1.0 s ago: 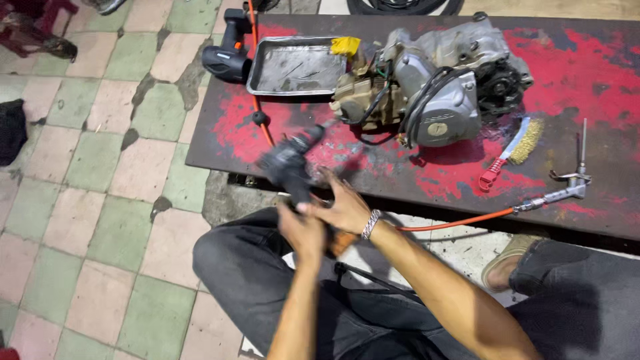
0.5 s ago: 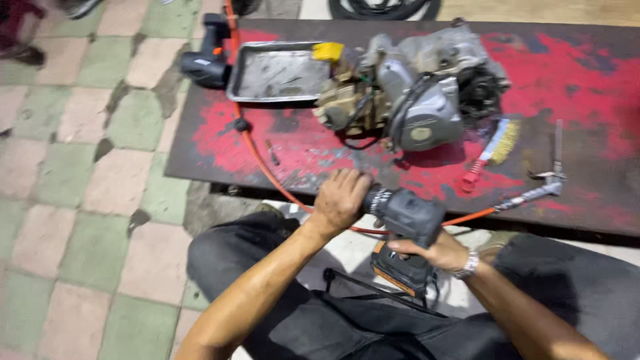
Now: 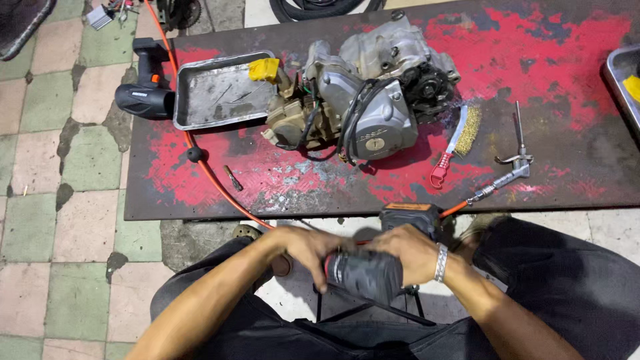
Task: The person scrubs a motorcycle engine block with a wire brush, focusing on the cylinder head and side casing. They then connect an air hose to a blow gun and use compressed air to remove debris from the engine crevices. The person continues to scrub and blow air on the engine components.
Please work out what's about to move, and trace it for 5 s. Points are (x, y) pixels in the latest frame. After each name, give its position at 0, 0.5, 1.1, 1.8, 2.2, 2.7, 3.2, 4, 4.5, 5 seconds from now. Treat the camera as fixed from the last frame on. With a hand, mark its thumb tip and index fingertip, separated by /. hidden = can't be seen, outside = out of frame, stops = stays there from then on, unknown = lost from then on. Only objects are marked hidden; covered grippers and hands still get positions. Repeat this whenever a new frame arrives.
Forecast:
black and orange cordless drill: (378, 262) (391, 233) (393, 225) (397, 223) (399, 211) (411, 208) (395, 238) (382, 287) (377, 285) (375, 285)
short silver drill bit: hidden hidden hidden (326, 196) (305, 178) stops
long dark wire brush bit: (233, 178) (233, 178) (233, 178) (233, 178) (233, 178) (270, 168) (285, 201) (319, 280) (327, 221) (348, 210)
left hand: (322, 287)/(345, 255) (342, 224)/(357, 203) (337, 206)/(352, 185) (318, 196)/(324, 191) (273, 177)/(258, 169) (264, 169)/(265, 167) (358, 197)/(364, 172) (336, 280)/(343, 268) (338, 215)/(353, 202) (356, 253)/(349, 215)
right hand: (380, 276)/(370, 256) (386, 254)/(383, 235) (386, 247)/(385, 227) (388, 242)/(389, 226) (389, 220)/(383, 210) (411, 219)/(396, 208) (410, 233)/(387, 238) (394, 272)/(379, 282) (384, 268)/(371, 280) (383, 271)/(368, 282)

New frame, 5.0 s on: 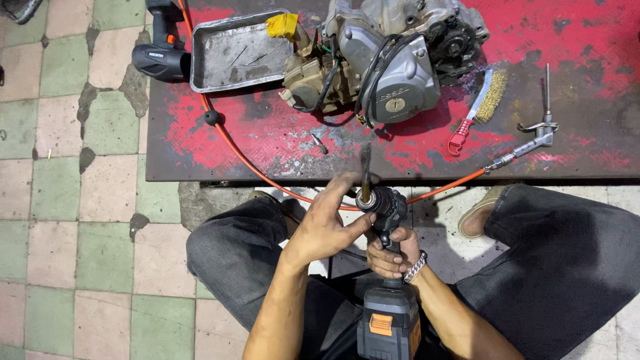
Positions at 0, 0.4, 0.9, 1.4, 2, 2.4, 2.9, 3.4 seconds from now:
black and orange cordless drill: (389, 250) (389, 245) (399, 240) (393, 244) (391, 243) (389, 245) (388, 246) (386, 242)
long dark wire brush bit: (366, 172) (401, 148) (378, 133) (356, 190) (340, 180) (350, 181) (353, 190) (352, 188)
left hand: (373, 217)/(367, 177) (382, 213)/(378, 181) (383, 155)/(395, 144) (358, 205)/(371, 181) (352, 176)/(366, 169) (367, 177)/(382, 173) (385, 209)/(367, 173) (386, 213)/(364, 178)
right hand: (398, 236)/(382, 246) (400, 233)/(384, 243) (407, 228)/(396, 237) (405, 231)/(393, 241) (402, 233)/(387, 244) (399, 232)/(386, 242) stops

